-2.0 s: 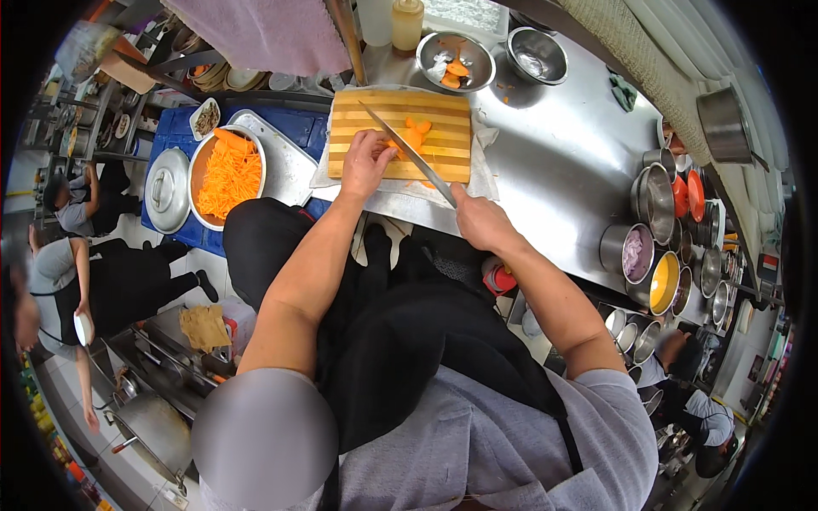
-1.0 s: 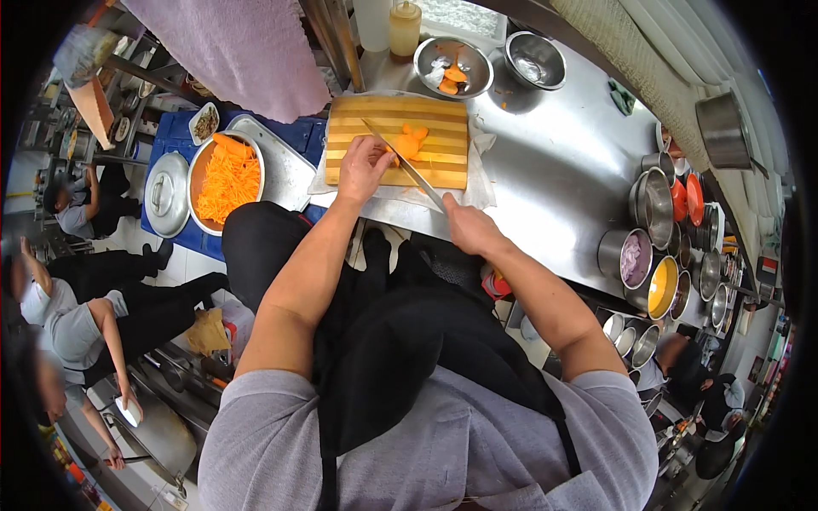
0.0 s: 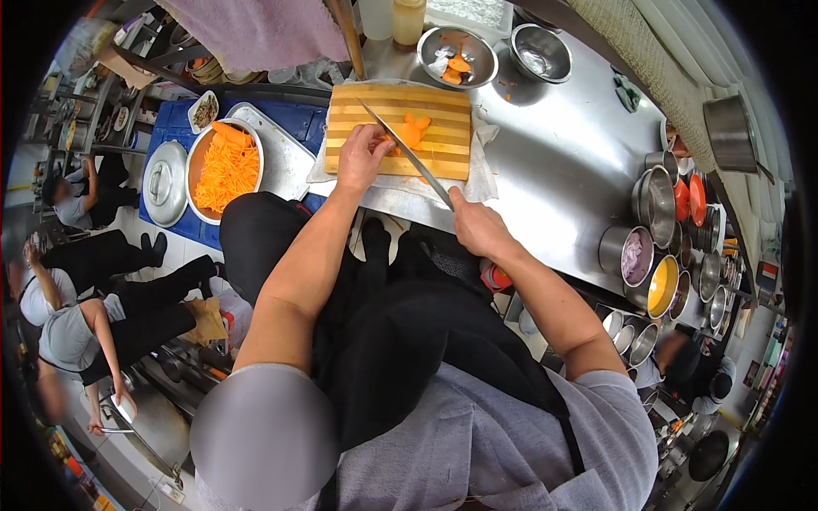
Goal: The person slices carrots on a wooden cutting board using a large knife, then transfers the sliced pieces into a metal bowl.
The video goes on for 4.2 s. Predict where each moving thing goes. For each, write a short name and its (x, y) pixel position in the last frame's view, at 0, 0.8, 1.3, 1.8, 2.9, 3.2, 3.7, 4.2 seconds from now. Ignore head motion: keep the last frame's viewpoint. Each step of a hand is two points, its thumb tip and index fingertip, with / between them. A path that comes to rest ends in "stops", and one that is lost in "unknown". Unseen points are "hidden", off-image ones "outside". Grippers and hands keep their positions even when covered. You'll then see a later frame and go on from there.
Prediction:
large knife with yellow handle: (419, 166) (421, 177) (436, 172) (469, 157) (469, 147) (476, 155) (447, 172) (491, 181)
orange carrot piece: (389, 144) (400, 146) (400, 141) (410, 140) (412, 154) (373, 142) (367, 136) (365, 136)
left hand: (392, 143)/(384, 134) (407, 159)/(397, 130) (390, 151)/(391, 121) (412, 161)/(410, 136) (405, 162)/(414, 156) (367, 154)/(377, 149) (349, 142)/(350, 129) (426, 159)/(424, 133)
right hand: (464, 218)/(460, 203) (452, 217)/(447, 197) (465, 220)/(459, 189) (491, 201)/(500, 169) (490, 186)/(494, 161) (499, 207)/(513, 166) (463, 224)/(468, 202) (497, 228)/(493, 227)

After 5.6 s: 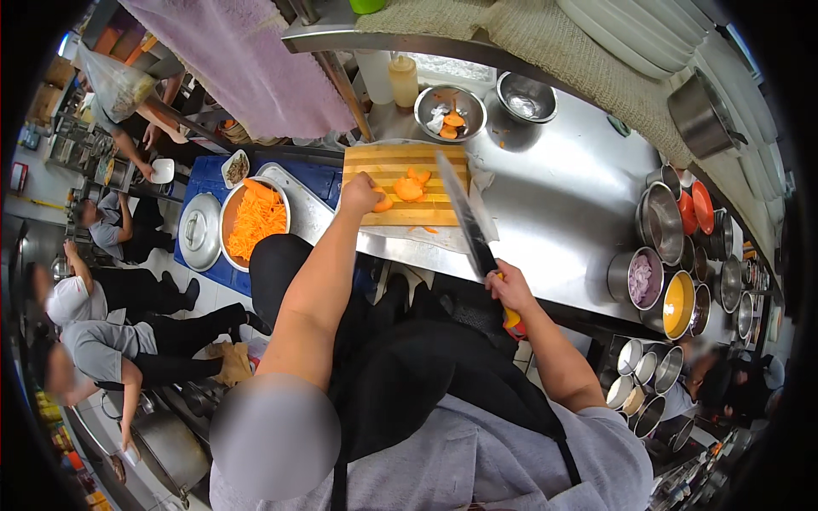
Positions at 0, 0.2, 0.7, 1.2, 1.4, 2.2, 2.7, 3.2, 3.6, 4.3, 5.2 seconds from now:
large knife with yellow handle: (469, 227) (427, 235) (426, 221) (406, 229) stops
orange carrot piece: (381, 202) (382, 201) (379, 199) (375, 208) (375, 209) (373, 207) (374, 208) (371, 206) (373, 207) (370, 206) (364, 207)
left hand: (381, 196)/(367, 182) (374, 195)/(365, 188) (387, 204)/(364, 191) (375, 202)/(370, 195) (374, 204)/(369, 195) (375, 207)/(368, 198) (376, 207)/(369, 198) (376, 208)/(368, 198) (376, 209)/(368, 200) (374, 207)/(366, 200) (361, 213)/(352, 200)
right hand: (491, 273)/(491, 274) (455, 276)/(453, 261) (455, 267)/(454, 249) (440, 271)/(435, 250) (441, 271)/(435, 250) (443, 277)/(437, 260) (442, 280)/(438, 262) (441, 280)/(439, 263) (442, 283)/(436, 264) (441, 279)/(436, 261) (439, 270)/(435, 252)

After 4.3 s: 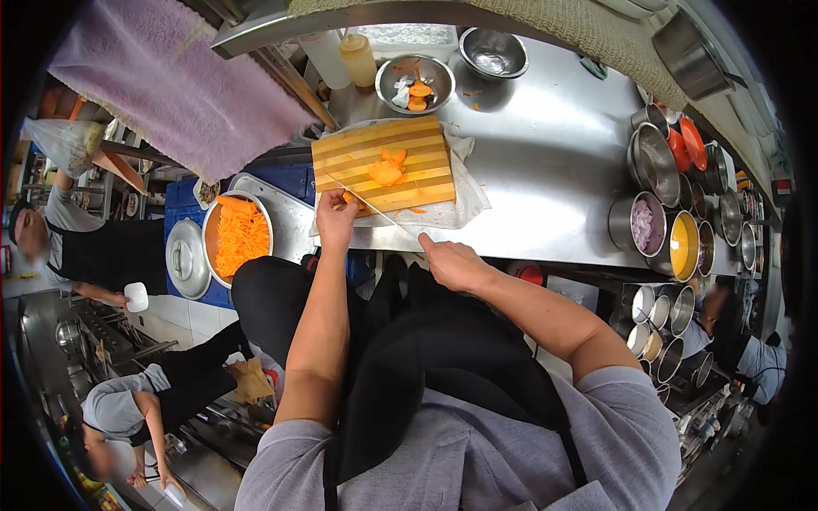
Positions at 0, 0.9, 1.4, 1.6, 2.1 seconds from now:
right hand: (439, 261)/(429, 242) (435, 252)/(426, 233) (436, 247)/(432, 231) stops

